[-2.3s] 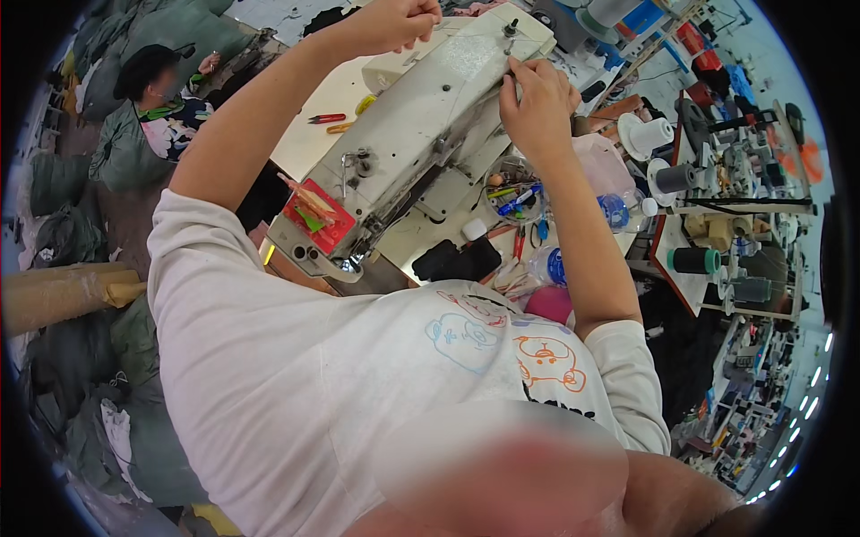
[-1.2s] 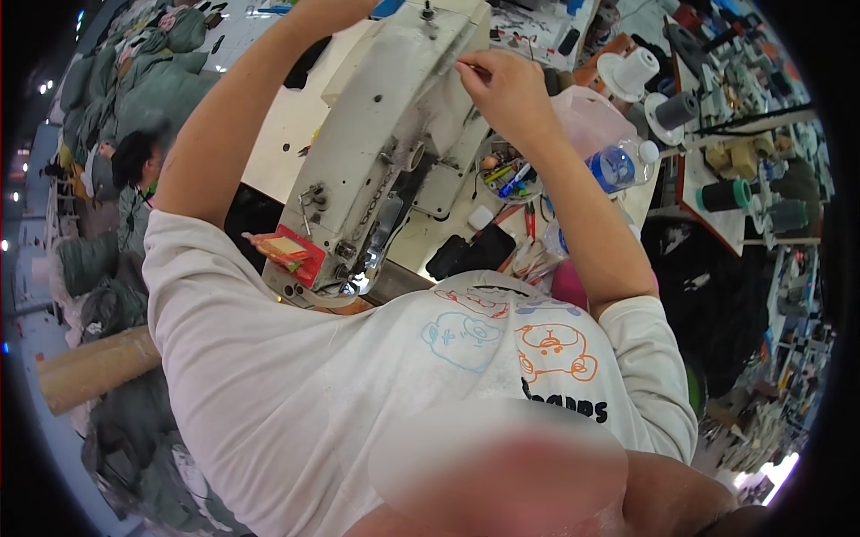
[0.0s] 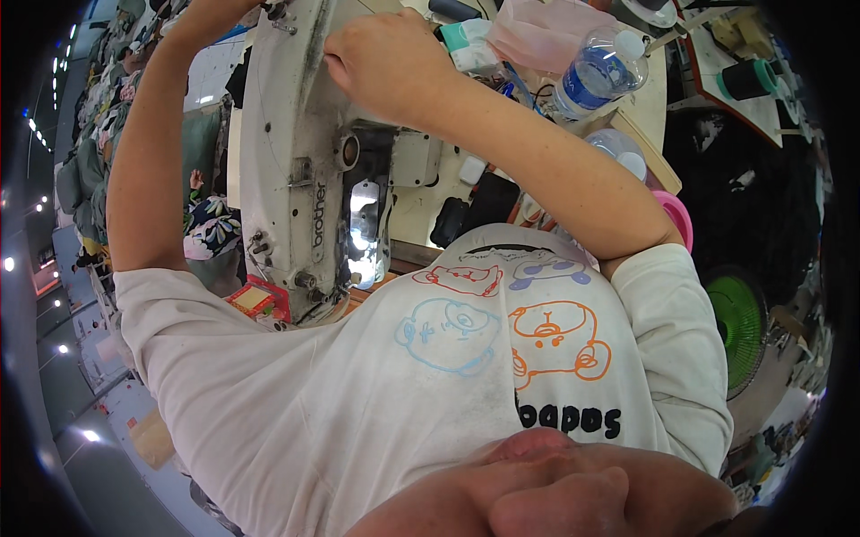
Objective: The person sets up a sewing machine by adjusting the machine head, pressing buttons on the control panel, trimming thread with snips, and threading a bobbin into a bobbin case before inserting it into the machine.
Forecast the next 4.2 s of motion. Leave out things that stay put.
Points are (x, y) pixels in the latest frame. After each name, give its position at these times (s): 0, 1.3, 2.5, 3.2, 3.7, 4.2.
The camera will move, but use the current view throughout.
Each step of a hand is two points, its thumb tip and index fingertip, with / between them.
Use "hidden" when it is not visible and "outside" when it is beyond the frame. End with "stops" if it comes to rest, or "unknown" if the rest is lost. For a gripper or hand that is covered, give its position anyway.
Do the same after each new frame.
bunch of orange-handled tools: (532, 215) (532, 215) (532, 215) (532, 215) (532, 215) (550, 213)
left hand: outside (228, 118)/(229, 118) (455, 239)/(458, 226) (516, 175)/(521, 167) (507, 159)/(504, 155) (552, 224)/(536, 219)
right hand: (341, 66)/(346, 66) (360, 83)/(361, 57) (617, 252)/(612, 237) (640, 229)/(656, 199) (651, 225)/(660, 198) (651, 227)/(659, 200)

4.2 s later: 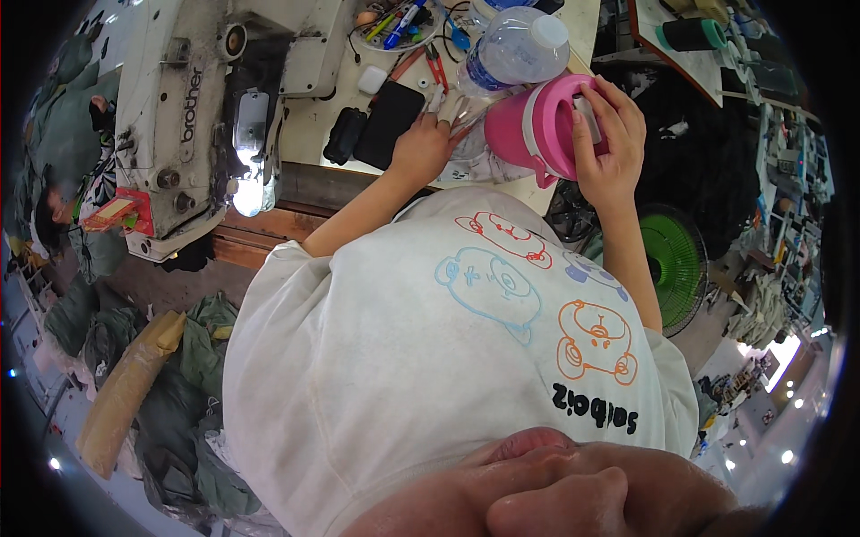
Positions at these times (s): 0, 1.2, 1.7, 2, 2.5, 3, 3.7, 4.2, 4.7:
bunch of orange-handled tools: (460, 124) (457, 120) (428, 99) (416, 60) (425, 64) (390, 144) (409, 8) (412, 29) (412, 29)
left hand: (462, 138)/(444, 133) (455, 141)/(445, 131) (427, 108)/(417, 102) (407, 70)/(400, 69) (414, 78)/(404, 72) (403, 133)/(409, 131) (424, 26)/(417, 17) (372, 19)/(378, 17) (379, 36)/(381, 33)

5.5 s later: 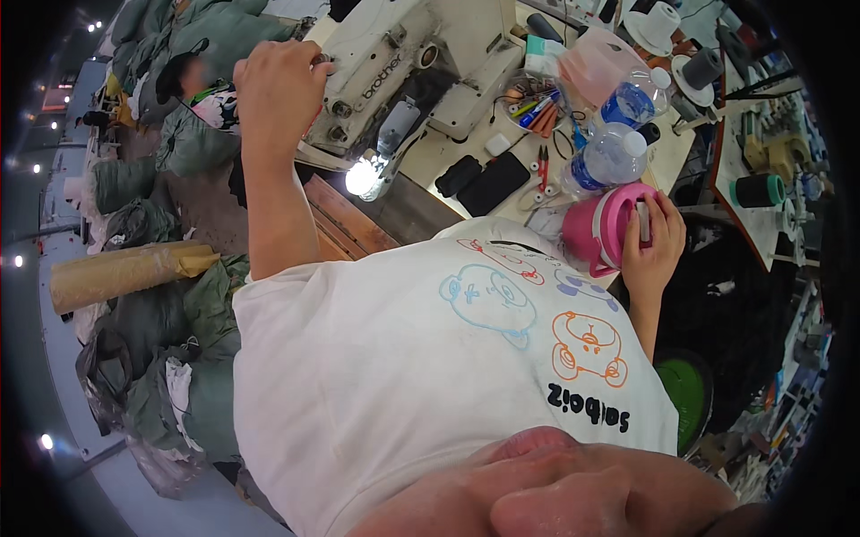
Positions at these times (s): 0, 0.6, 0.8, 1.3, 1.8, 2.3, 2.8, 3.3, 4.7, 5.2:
thin metal hex key: (327, 59) (316, 83) (314, 83) hidden hidden hidden (310, 80) (314, 78) hidden hidden
left hand: (326, 62)/(313, 58) (323, 66)/(313, 56) (322, 69)/(318, 53) (353, 41)/(346, 37) (303, 40)/(297, 37) (289, 55)/(295, 52) (296, 67)/(293, 70) (292, 71)/(291, 70) (321, 68)/(314, 69) (326, 67)/(321, 65)

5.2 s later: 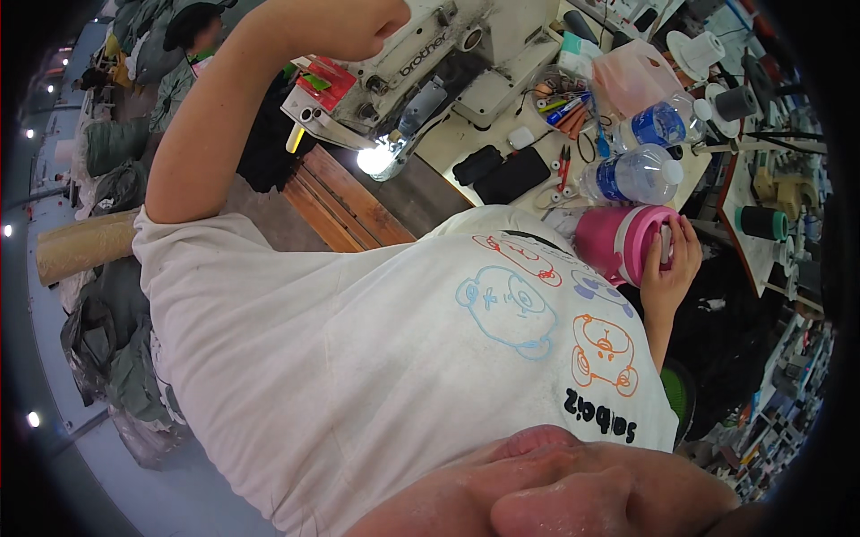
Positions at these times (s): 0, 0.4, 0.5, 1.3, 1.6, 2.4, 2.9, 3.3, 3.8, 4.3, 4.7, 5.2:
left hand: (366, 36)/(359, 33) (359, 43)/(351, 40) (372, 42)/(363, 40) (378, 28)/(371, 25) (337, 36)/(332, 32) (356, 38)/(350, 35) (345, 23)/(336, 22) (364, 27)/(358, 23) (347, 44)/outside outside (359, 238)/(378, 240) (395, 255)/(399, 244)

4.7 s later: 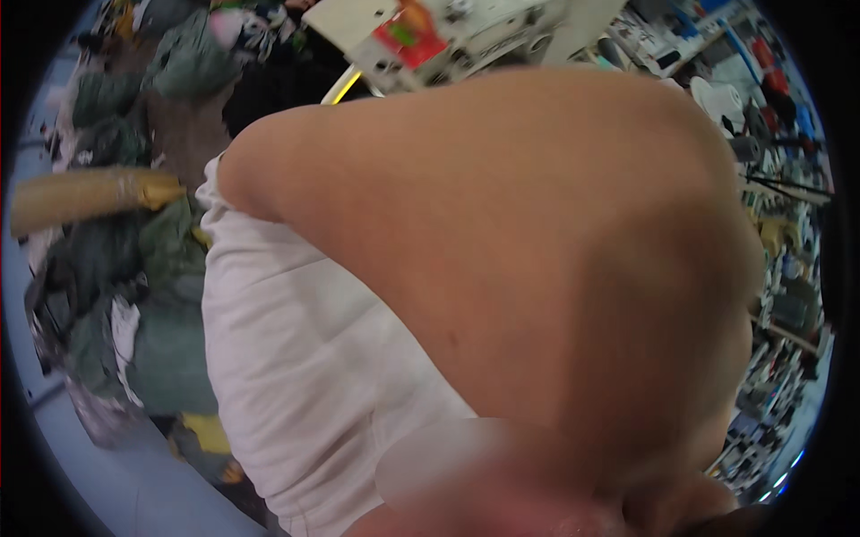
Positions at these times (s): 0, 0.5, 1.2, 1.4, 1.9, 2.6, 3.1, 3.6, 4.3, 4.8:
small black case: (499, 163) (499, 163) (499, 163) (499, 163) (499, 163) (499, 163) (499, 163) (499, 163) (546, 140) hidden
left hand: (539, 181)/(582, 184) (412, 238)/(416, 228) (377, 126)/(385, 136) (403, 116)/(418, 125) (405, 117)/(429, 125) (411, 90)/(414, 95) (426, 88)/(427, 75) stops
right hand: (670, 249)/(681, 235) (666, 256)/(685, 239) (555, 248)/(561, 239) (556, 236)/(563, 227) (566, 234)/(580, 232) (604, 221)/(627, 233) (588, 191)/(600, 201) (519, 181)/(537, 181) (554, 144)/(569, 139) (540, 145)/(557, 142)

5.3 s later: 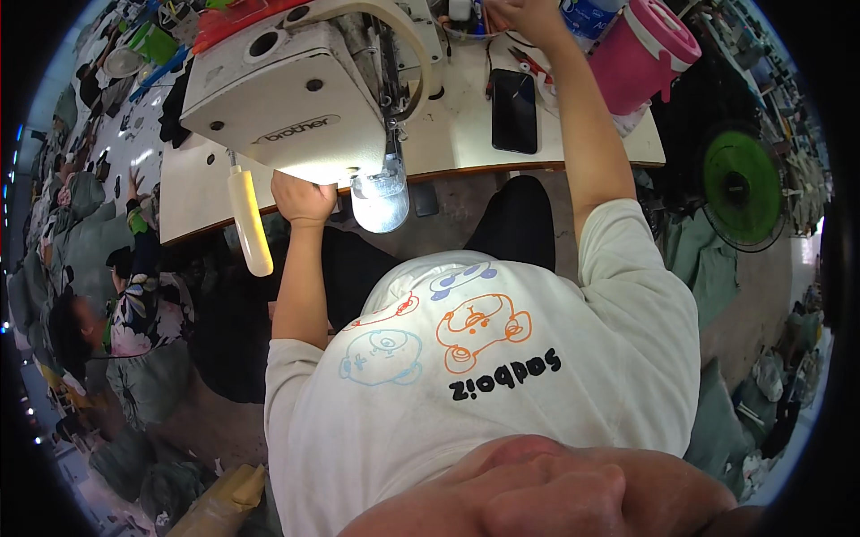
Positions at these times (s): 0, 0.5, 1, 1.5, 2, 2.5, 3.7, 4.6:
small white scissors: (544, 83) (544, 83) (544, 83) (553, 90) (561, 97) (550, 141) (480, 31) (480, 31)
yellow thread snips: (256, 125) (256, 125) (256, 125) (256, 125) (260, 121) (256, 185) (285, 171) (288, 179)
left hand: (325, 164)/(309, 149) (323, 167)/(311, 155) (322, 167)/(310, 152) (326, 164)/(314, 156) (282, 128)/(270, 117) (269, 189)/(265, 192) (293, 157)/(290, 169) (299, 157)/(287, 161)
right hand: (492, 2)/outside (534, 69)/(541, 65) outside (522, 42)/(535, 39) (548, 88)/(555, 76) (534, 125)/(530, 112) (444, 1)/(451, 5) (515, 63)/(526, 57)

